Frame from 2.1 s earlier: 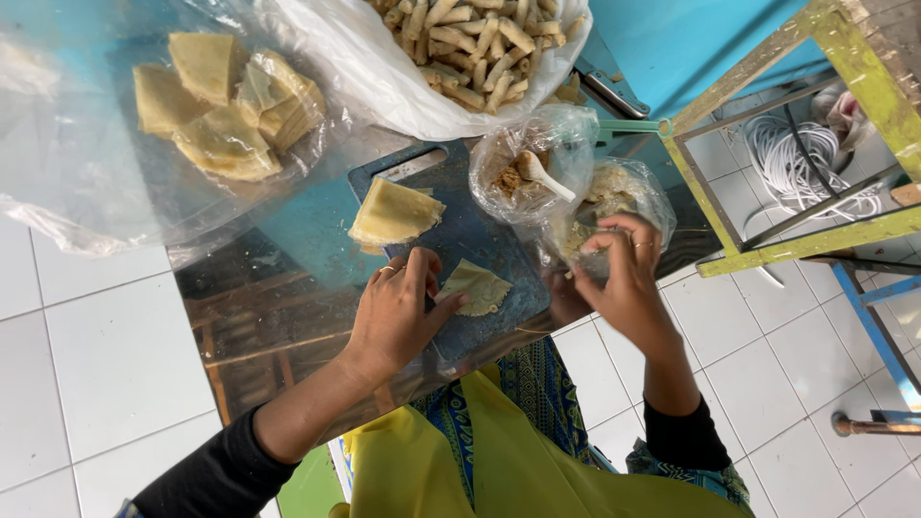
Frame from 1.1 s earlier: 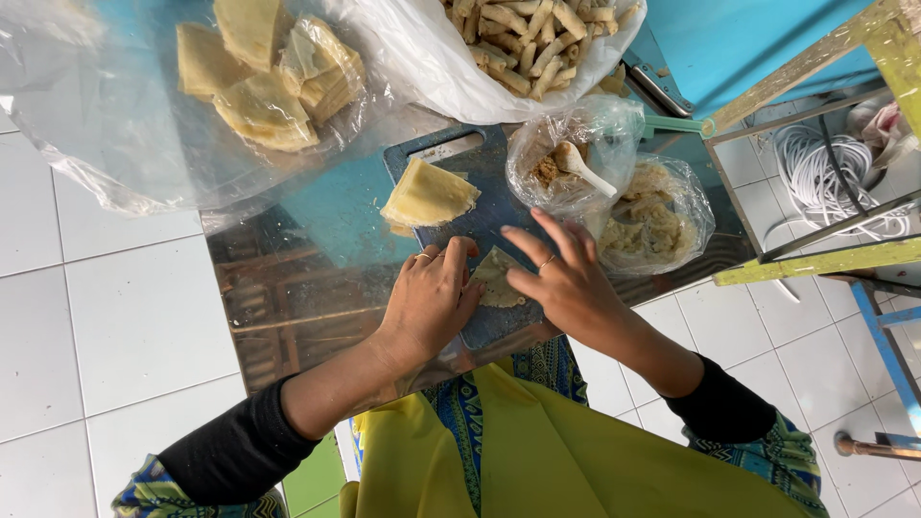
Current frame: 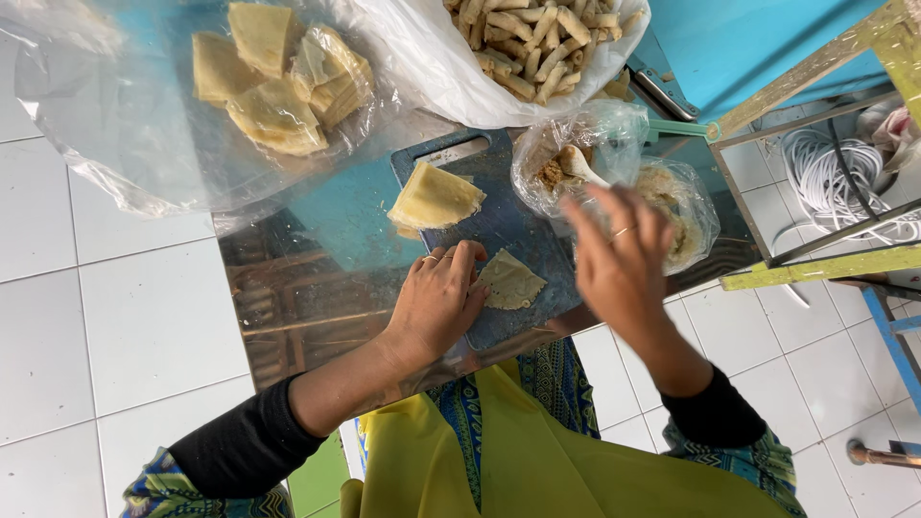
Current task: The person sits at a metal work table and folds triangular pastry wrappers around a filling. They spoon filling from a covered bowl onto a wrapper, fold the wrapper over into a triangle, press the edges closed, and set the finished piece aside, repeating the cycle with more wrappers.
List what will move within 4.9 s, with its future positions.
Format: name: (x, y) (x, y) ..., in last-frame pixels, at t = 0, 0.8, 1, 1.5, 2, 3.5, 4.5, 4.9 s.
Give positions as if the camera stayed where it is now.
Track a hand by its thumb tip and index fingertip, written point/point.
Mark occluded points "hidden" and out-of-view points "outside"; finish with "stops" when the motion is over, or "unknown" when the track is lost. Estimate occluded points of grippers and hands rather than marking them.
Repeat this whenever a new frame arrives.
white plastic spoon: (581, 168) (592, 168) (589, 167) (593, 168) (537, 266) (583, 172) stops
thin triangular pastry wrapper: (509, 282) (509, 282) (509, 282) (509, 282) (509, 282) (502, 282) (491, 276) (495, 273)
left hand: (483, 291)/(478, 261) (485, 291)/(484, 255) (486, 291)/(483, 257) (484, 288)/(483, 256) (478, 294)/(475, 253) (474, 305)/(480, 300) (477, 285)/(478, 271) (487, 305)/(479, 283)
right hand: (586, 233)/(568, 202) (621, 174)/(615, 167) (618, 178)/(613, 169) (633, 174)/(627, 165) (579, 268)/(569, 259) (519, 290)/(534, 274) (502, 287)/(500, 258) (515, 292)/(515, 281)

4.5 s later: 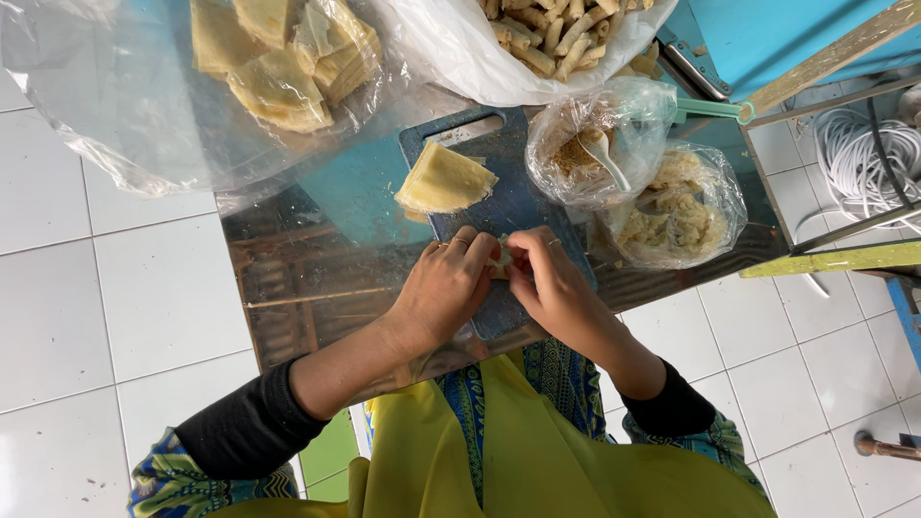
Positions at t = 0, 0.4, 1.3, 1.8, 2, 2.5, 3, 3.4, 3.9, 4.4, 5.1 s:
thin triangular pastry wrapper: (501, 262) (505, 258) (503, 246) (503, 241) (503, 234) (577, 132) hidden hidden hidden hidden hidden
thin triangular pastry wrapper: hidden hidden hidden hidden hidden hidden (441, 169) (445, 161) (475, 121) (447, 157) (455, 156)
left hand: (487, 270)/(488, 256) (496, 291)/(488, 269) (499, 255)/(482, 249) (498, 244)/(484, 240) (494, 231)/(480, 224) (414, 200)/(404, 159) (411, 176)/(408, 146) (439, 189)/(409, 150) (443, 173)/(428, 151) (428, 175)/(395, 140) (424, 178)/(410, 153)
right hand: (512, 273)/(511, 243) (525, 278)/(525, 267) (515, 252)/(524, 242) (518, 240)/(520, 232) (519, 229)/(521, 218) (604, 145)/(628, 134) (455, 206)/(460, 183) (467, 164)/(467, 158) (488, 121)/(485, 119) (464, 161)/(459, 155) (483, 136)/(480, 135)

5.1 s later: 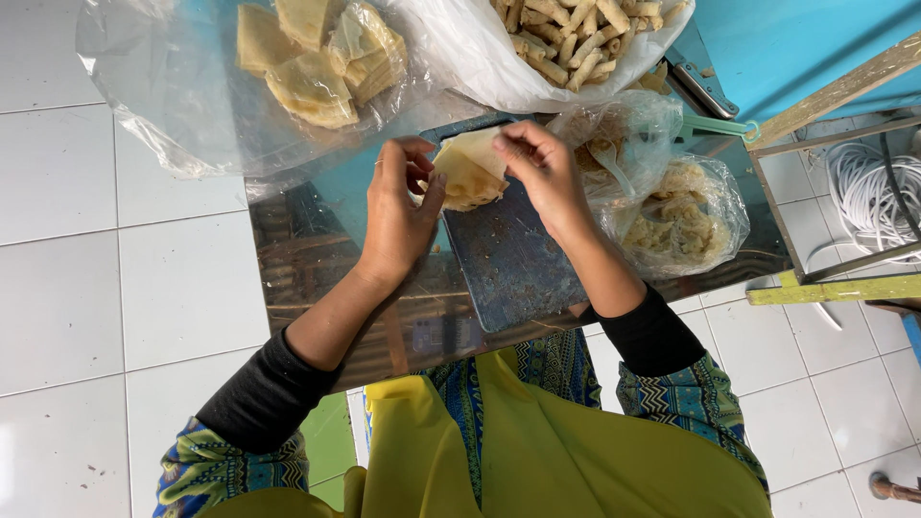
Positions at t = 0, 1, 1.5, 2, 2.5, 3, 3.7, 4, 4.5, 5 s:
thin triangular pastry wrapper: (471, 160) (530, 270) stops
left hand: (440, 179)/(429, 154) (505, 272)/(487, 259) (510, 273)/(496, 262) (509, 272)/(495, 263) (512, 273)/(496, 264) (514, 279)/(500, 262) stops
right hand: (498, 143)/(495, 142) (573, 274)/(578, 247) (672, 241)/(667, 223) (673, 230)/(682, 225) (610, 270)/(612, 248) (540, 252)/(536, 242) (567, 271)/(527, 252) (587, 264)/(543, 248) (545, 285)/(519, 258) (544, 280)/(516, 257)

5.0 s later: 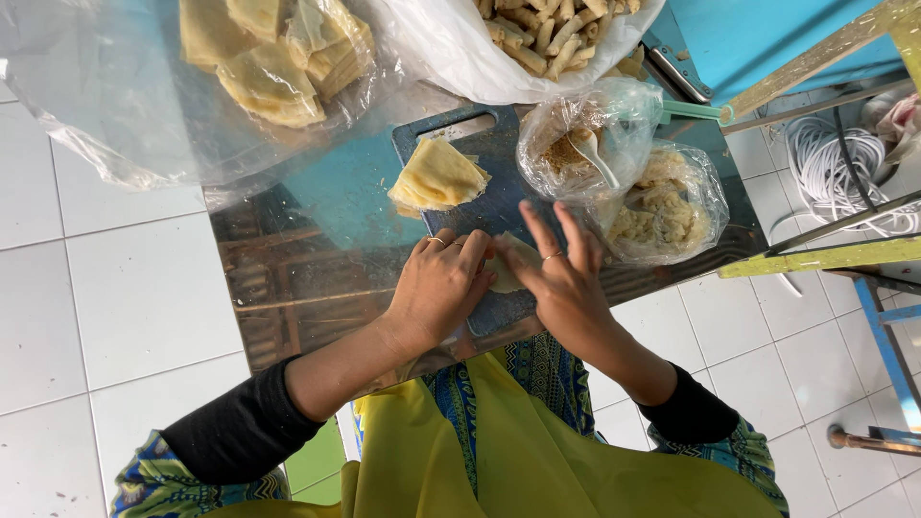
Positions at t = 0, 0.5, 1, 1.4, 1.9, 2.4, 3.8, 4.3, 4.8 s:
right hand: (528, 273)/(498, 251) (594, 270)/(578, 256) (634, 250)/(637, 224) (624, 264)/(642, 242) (645, 249)/(650, 233) (653, 233)/(659, 230) (570, 265)/(537, 258) (539, 276)/(503, 250) (568, 258)/(524, 238)

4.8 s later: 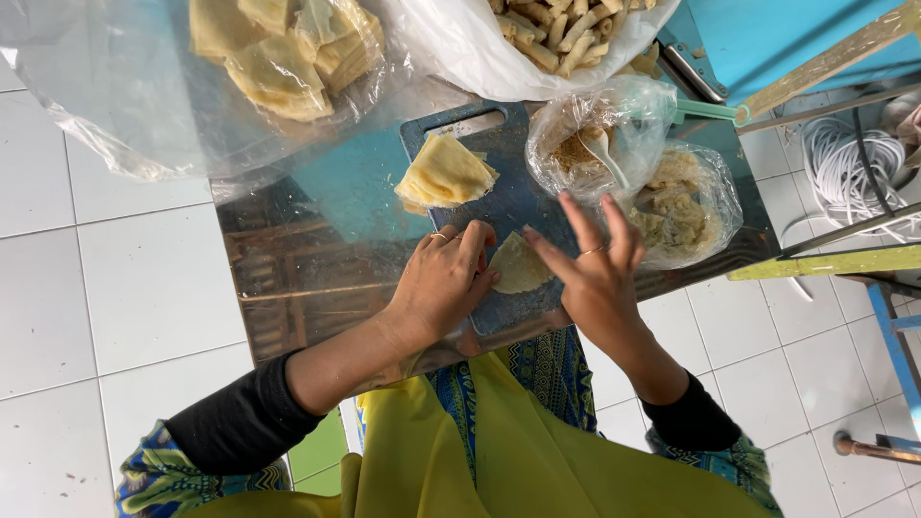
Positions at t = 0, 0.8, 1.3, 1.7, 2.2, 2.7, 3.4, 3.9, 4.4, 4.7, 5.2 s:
right hand: (574, 258)/(530, 236) (588, 258)/(545, 244) (540, 273)/(499, 255) (597, 254)/(545, 247) (598, 255)/(559, 234) (575, 265)/(534, 268) (535, 252)/(503, 256) (543, 252)/(514, 253) (544, 292)/(520, 272) (580, 266)/(560, 266) (624, 165)/(639, 138)

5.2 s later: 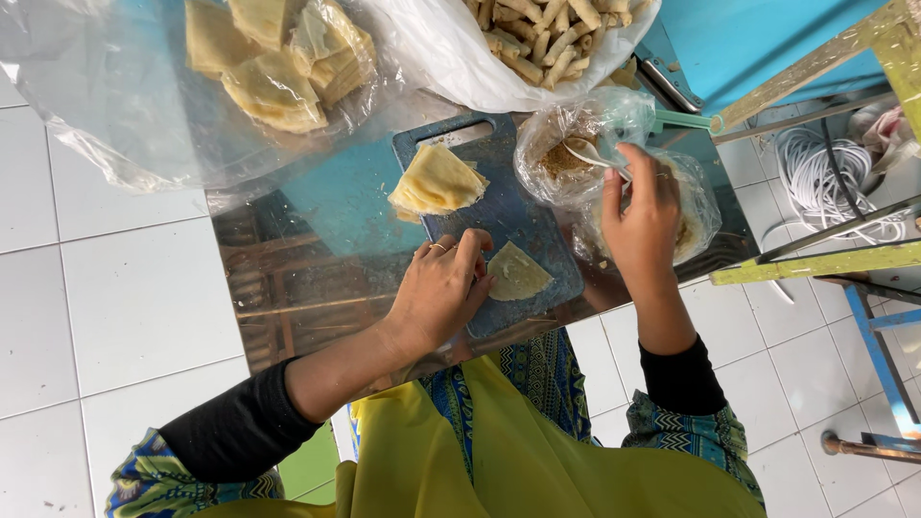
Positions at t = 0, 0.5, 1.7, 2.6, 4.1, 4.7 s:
white plastic spoon: (593, 157) (596, 163) (580, 225) (541, 277) (597, 162) (597, 162)
left hand: (490, 278)/(485, 248) (489, 282)/(486, 249) (487, 278)/(485, 244) (512, 306)/(491, 243) (497, 307)/(498, 241) (494, 307)/(494, 240)
right hand: (608, 171)/(621, 146) (613, 182)/(621, 145) (633, 251)/(637, 207) (582, 296)/(579, 282) (572, 276)/(564, 259) (545, 306)/(540, 304)

